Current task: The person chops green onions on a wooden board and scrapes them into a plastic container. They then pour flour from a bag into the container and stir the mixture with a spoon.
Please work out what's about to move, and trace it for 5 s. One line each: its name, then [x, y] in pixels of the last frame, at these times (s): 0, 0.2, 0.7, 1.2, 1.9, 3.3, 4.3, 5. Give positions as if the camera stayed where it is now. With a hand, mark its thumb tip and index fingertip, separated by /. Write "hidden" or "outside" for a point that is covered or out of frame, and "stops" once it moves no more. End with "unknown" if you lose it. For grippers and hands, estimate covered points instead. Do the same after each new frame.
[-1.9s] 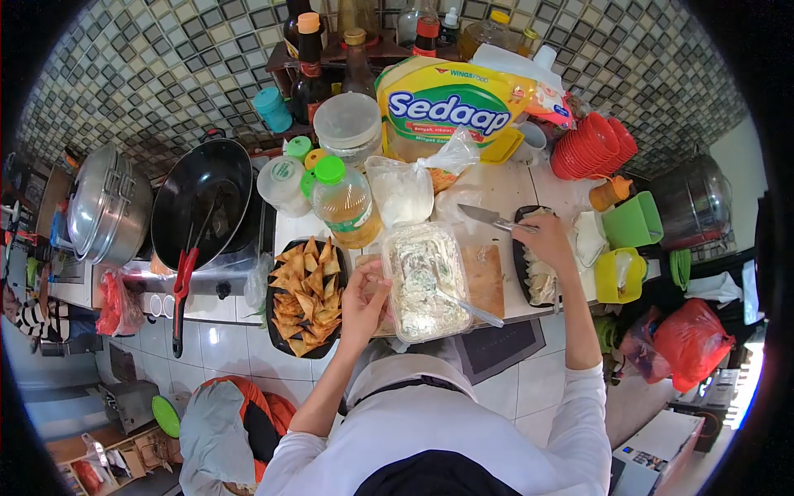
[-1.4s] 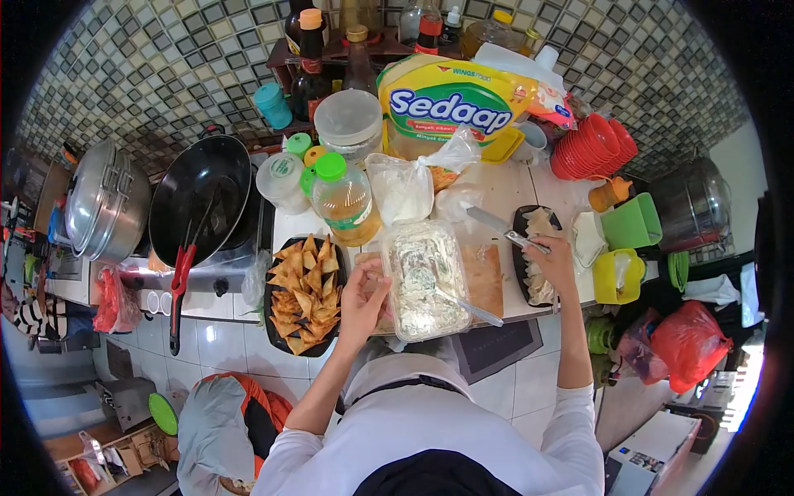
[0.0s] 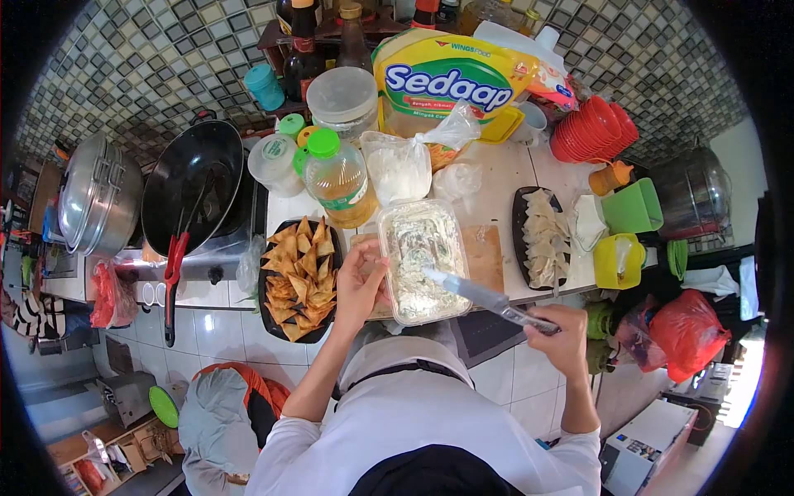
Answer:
clear plastic container of flour mixture: [424, 262] [424, 262] [425, 262] [420, 261] [408, 261] [400, 266] [399, 277] [410, 274]
steel kitchen knife: [493, 301] [482, 312] [481, 318] [508, 208] [472, 206] stops
metal spoon: [468, 290] [468, 290] [468, 290] [468, 290] [448, 281] [451, 299] [441, 299] [460, 300]
left hand: [386, 259]/[381, 242] [385, 259]/[380, 242] [385, 260]/[379, 242] [383, 261]/[375, 243] [368, 247]/[354, 230] [334, 252]/[344, 232] [339, 256]/[352, 236] [350, 242]/[362, 225]
right hand: [526, 329]/[531, 313] [520, 339]/[525, 327] [515, 341]/[520, 334] [520, 232]/[527, 230] [463, 279]/[472, 271] [477, 312]/[476, 310] [468, 303]/[464, 293] [498, 305]/[498, 304]

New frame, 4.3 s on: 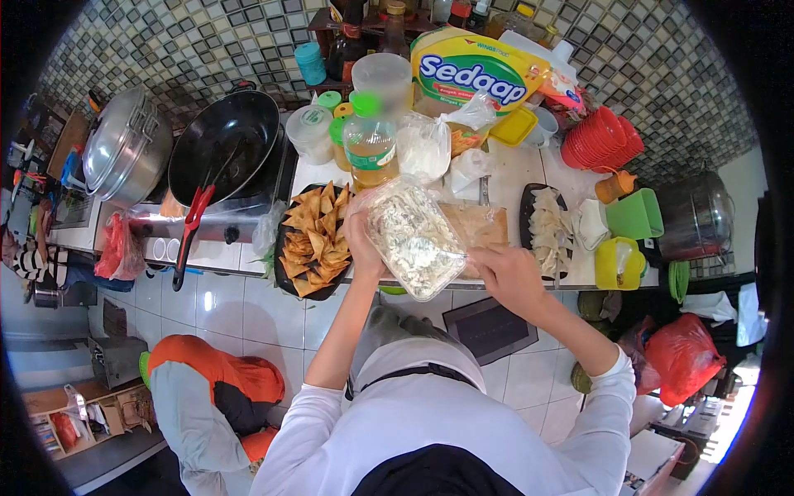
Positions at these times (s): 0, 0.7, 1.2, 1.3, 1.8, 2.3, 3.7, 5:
clear plastic container of flour mixture: [413, 238] [423, 240] [442, 244] [442, 241] [443, 232] [448, 244] [432, 286] [179, 365]
metal spoon: [452, 254] [468, 261] [481, 280] [482, 272] [484, 243] [496, 273] [470, 272] [179, 347]
left hand: [361, 211]/[375, 197] [372, 203]/[384, 191] [395, 204]/[403, 193] [394, 204]/[405, 191] [389, 211]/[398, 192] [398, 205]/[415, 195] [374, 254]/[388, 236] [159, 379]/[166, 362]
right hand: [476, 263]/[473, 254] [503, 272]/[503, 271] [490, 285]/[491, 288] [497, 275]/[495, 275] [513, 275]/[493, 250] [524, 280]/[522, 281] [482, 283]/[485, 275] [189, 298]/[193, 291]

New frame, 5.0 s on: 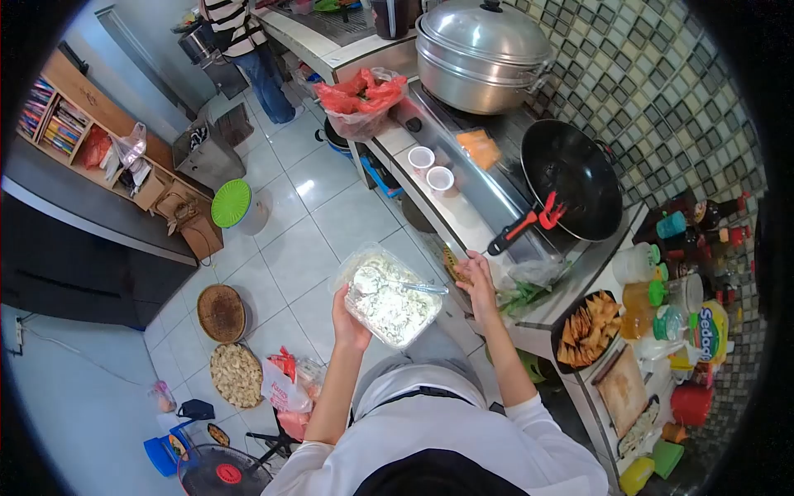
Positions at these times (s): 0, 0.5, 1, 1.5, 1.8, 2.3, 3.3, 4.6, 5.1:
clear plastic container of flour mixture: [390, 298] [349, 199] [347, 167] [372, 150] [403, 156] [408, 157] [413, 158] [383, 155] [388, 162]
metal spoon: [414, 286] [369, 194] [365, 165] [387, 147] [417, 154] [421, 155] [426, 157] [398, 153] [404, 161]
small white plastic cup: [440, 181] [441, 183] [439, 178] [437, 166] [428, 152] [430, 147] [433, 152] [442, 178] [442, 179]
left hand: [345, 284]/[366, 274] [307, 187]/[328, 182] [311, 150]/[331, 152] [343, 138]/[357, 140] [377, 144]/[386, 145] [380, 147]/[395, 147] [384, 147]/[399, 147] [353, 145]/[360, 145] [360, 144]/[374, 146]
right hand: [473, 261]/[468, 252] [429, 197]/[456, 187] [429, 183]/[449, 176] [427, 178]/[450, 168] [424, 169]/[446, 154] [427, 167]/[449, 147] [432, 171]/[451, 149] [432, 181]/[453, 178] [428, 176]/[437, 165]

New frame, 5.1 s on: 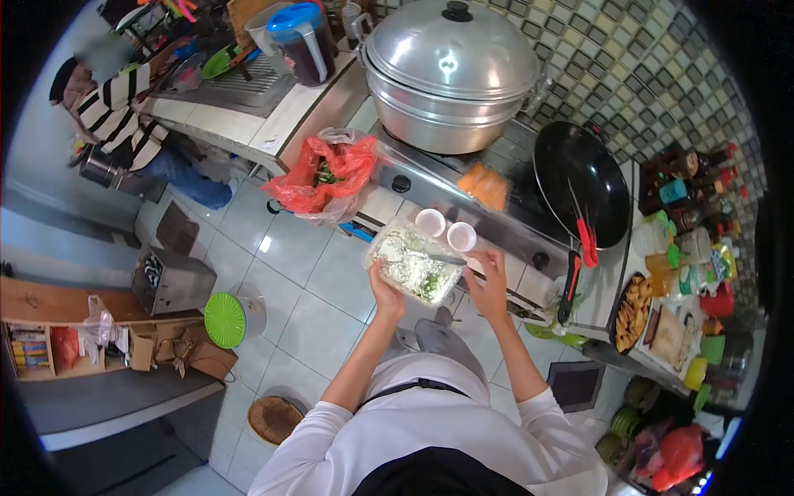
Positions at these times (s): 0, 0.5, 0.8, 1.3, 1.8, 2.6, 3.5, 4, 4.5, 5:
clear plastic container of flour mixture: [416, 263] [435, 299] [463, 336] [539, 397] [601, 409] [671, 341] [670, 334] stops
metal spoon: [433, 255] [451, 299] [489, 328] [568, 403] [616, 428] [679, 365] [679, 357] [681, 352] [681, 360] [685, 357]
left hand: [376, 259]/[386, 247] [399, 285]/[415, 275] [436, 309]/[445, 302] [535, 370]/[540, 366] [607, 384]/[612, 384] [674, 324]/[672, 317] [669, 323]/[664, 311] stops
right hand: [472, 268]/[477, 253] [460, 316]/[466, 309] [504, 361]/[505, 349] [564, 427]/[570, 410] [606, 454]/[615, 440] [676, 388]/[680, 375] [679, 381]/[683, 368] [684, 367]/[682, 360] [681, 376]/[682, 366] [684, 372]/[687, 359]

